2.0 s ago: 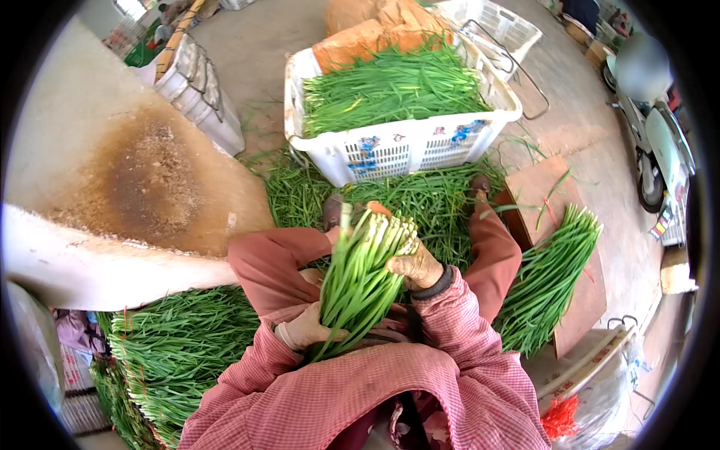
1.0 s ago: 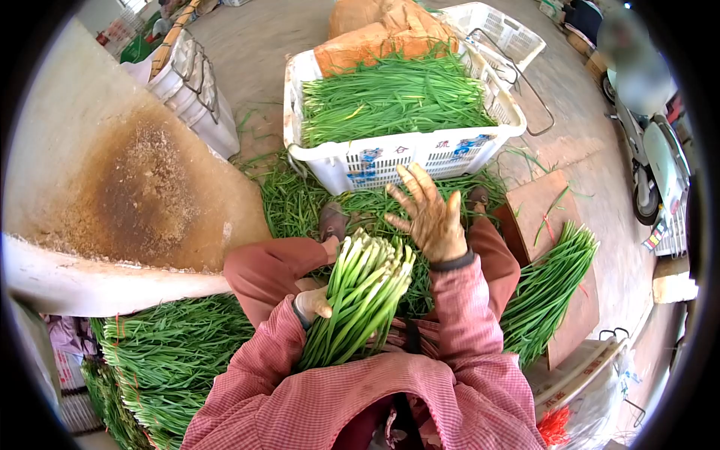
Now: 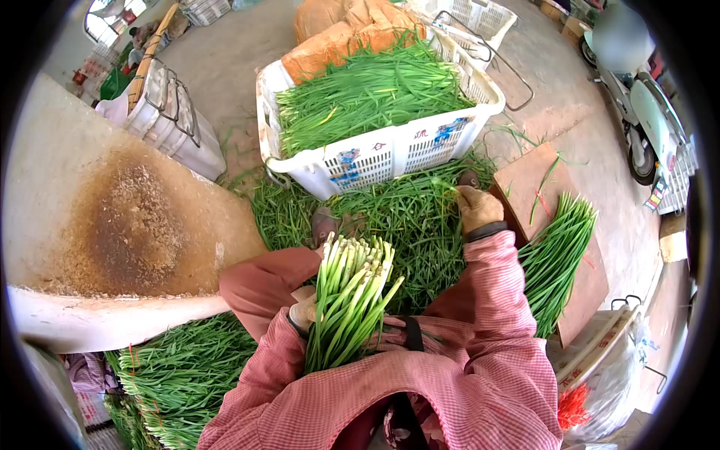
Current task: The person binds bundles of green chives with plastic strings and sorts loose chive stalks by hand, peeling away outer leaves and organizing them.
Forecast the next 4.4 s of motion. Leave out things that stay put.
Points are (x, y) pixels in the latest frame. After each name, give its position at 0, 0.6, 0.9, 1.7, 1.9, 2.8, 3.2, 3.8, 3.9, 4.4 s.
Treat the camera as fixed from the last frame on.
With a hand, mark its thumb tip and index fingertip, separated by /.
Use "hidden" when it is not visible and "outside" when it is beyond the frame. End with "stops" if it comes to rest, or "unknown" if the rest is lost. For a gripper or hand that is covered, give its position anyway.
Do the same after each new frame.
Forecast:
bunch of green chives: (347, 301) (344, 317) (328, 334) (322, 338) (313, 347) (233, 226) (281, 271) (319, 300) (323, 303) (313, 312)
single chive leaf: hidden hidden hidden hidden hidden hidden hidden (306, 240) (329, 194) hidden
left hand: (331, 300)/(362, 282) (331, 332)/(368, 285) (338, 296)/(367, 248) (352, 281)/(359, 257) (346, 299)/(350, 270) (110, 159)/(107, 146) (188, 201)/(178, 170) (263, 259)/(257, 213) (269, 265)/(266, 220) (235, 289)/(228, 248)
right hand: (453, 200)/(454, 182) (352, 270)/(350, 232) (332, 300)/(324, 251) (325, 314)/(324, 285) (314, 320)/(310, 288) (434, 251)/(429, 240) (336, 289)/(341, 263) (408, 168)/(397, 159) (434, 128)/(423, 116) (355, 287)/(349, 266)

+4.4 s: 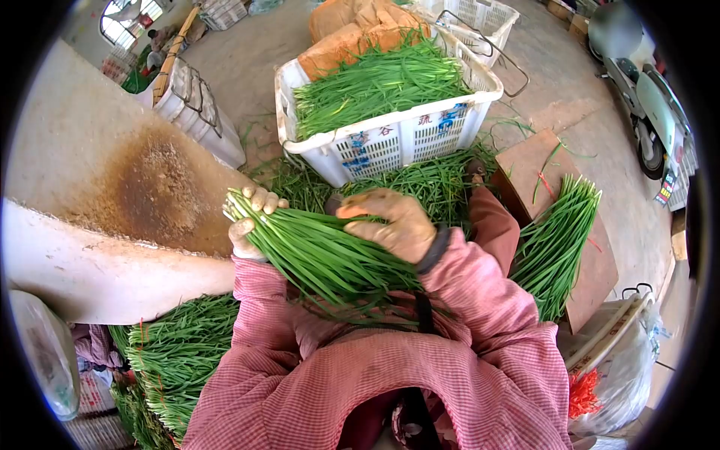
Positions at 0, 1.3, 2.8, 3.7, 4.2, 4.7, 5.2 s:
bunch of green chives: (315, 253) (312, 261) (295, 276) (302, 276) (302, 280) (288, 281) (185, 190)
left hand: (247, 225)/(245, 192) (258, 246)/(255, 218) (215, 272)/(213, 259) (215, 272)/(213, 260) (215, 275)/(211, 262) (198, 272)/(190, 255) (280, 237)/(288, 202)
right hand: (353, 228)/(349, 210) (326, 218)/(328, 213) (359, 273)/(351, 257) (373, 274)/(370, 263) (411, 237)/(418, 206) (411, 219)/(410, 211) (432, 230)/(440, 208)

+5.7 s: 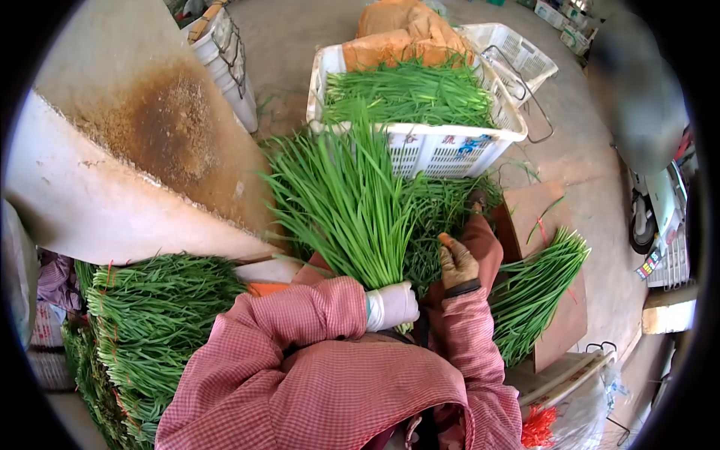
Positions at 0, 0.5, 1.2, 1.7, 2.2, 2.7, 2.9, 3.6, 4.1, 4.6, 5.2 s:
bunch of green chives: (354, 223) (346, 213) (354, 209) (336, 204) (350, 181) (355, 208) (349, 204) (347, 210) (349, 196) (346, 205) (357, 203)
right hand: (441, 251)/(443, 237) (403, 230)/(402, 217) (391, 217)/(387, 201) (302, 196)/(301, 184) (304, 178)/(306, 179) (382, 110)/(380, 105) (380, 139)/(384, 139) (387, 197)/(373, 185) (294, 229)/(283, 191) (302, 204)/(291, 190) (274, 253)/(267, 228)

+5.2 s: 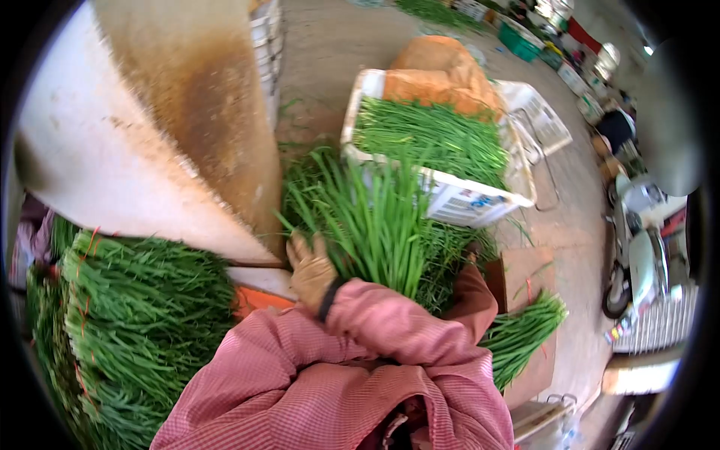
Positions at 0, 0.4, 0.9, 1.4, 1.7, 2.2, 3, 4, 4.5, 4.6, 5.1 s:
bunch of green chives: (377, 236) (376, 244) (326, 186) (300, 202) (352, 292) (386, 315) (370, 315) (395, 308) (418, 313) (420, 314) (430, 319)
single chive stalk: hidden hidden hidden hidden hidden hidden hidden hidden (480, 286) (505, 286) (528, 315)
left hand: (405, 354)/(411, 351) (425, 325)/(437, 316) (303, 164)/(299, 121) (311, 242)/(315, 199) (323, 342)/(352, 318) (342, 367)/(369, 347) (337, 361)/(365, 337) (360, 345)/(384, 315) (372, 334)/(395, 329) (374, 333)/(397, 328) (394, 348)/(409, 335)
right hand: (295, 272)/(291, 245) (405, 199)/(406, 139) (333, 210)/(352, 151) (291, 185)/(320, 155) (396, 220)/(386, 216) (446, 274)/(443, 266) (462, 303)/(453, 299) (418, 308)/(420, 277) (501, 298)/(504, 292) (510, 308)/(513, 308) (498, 332)/(495, 333)

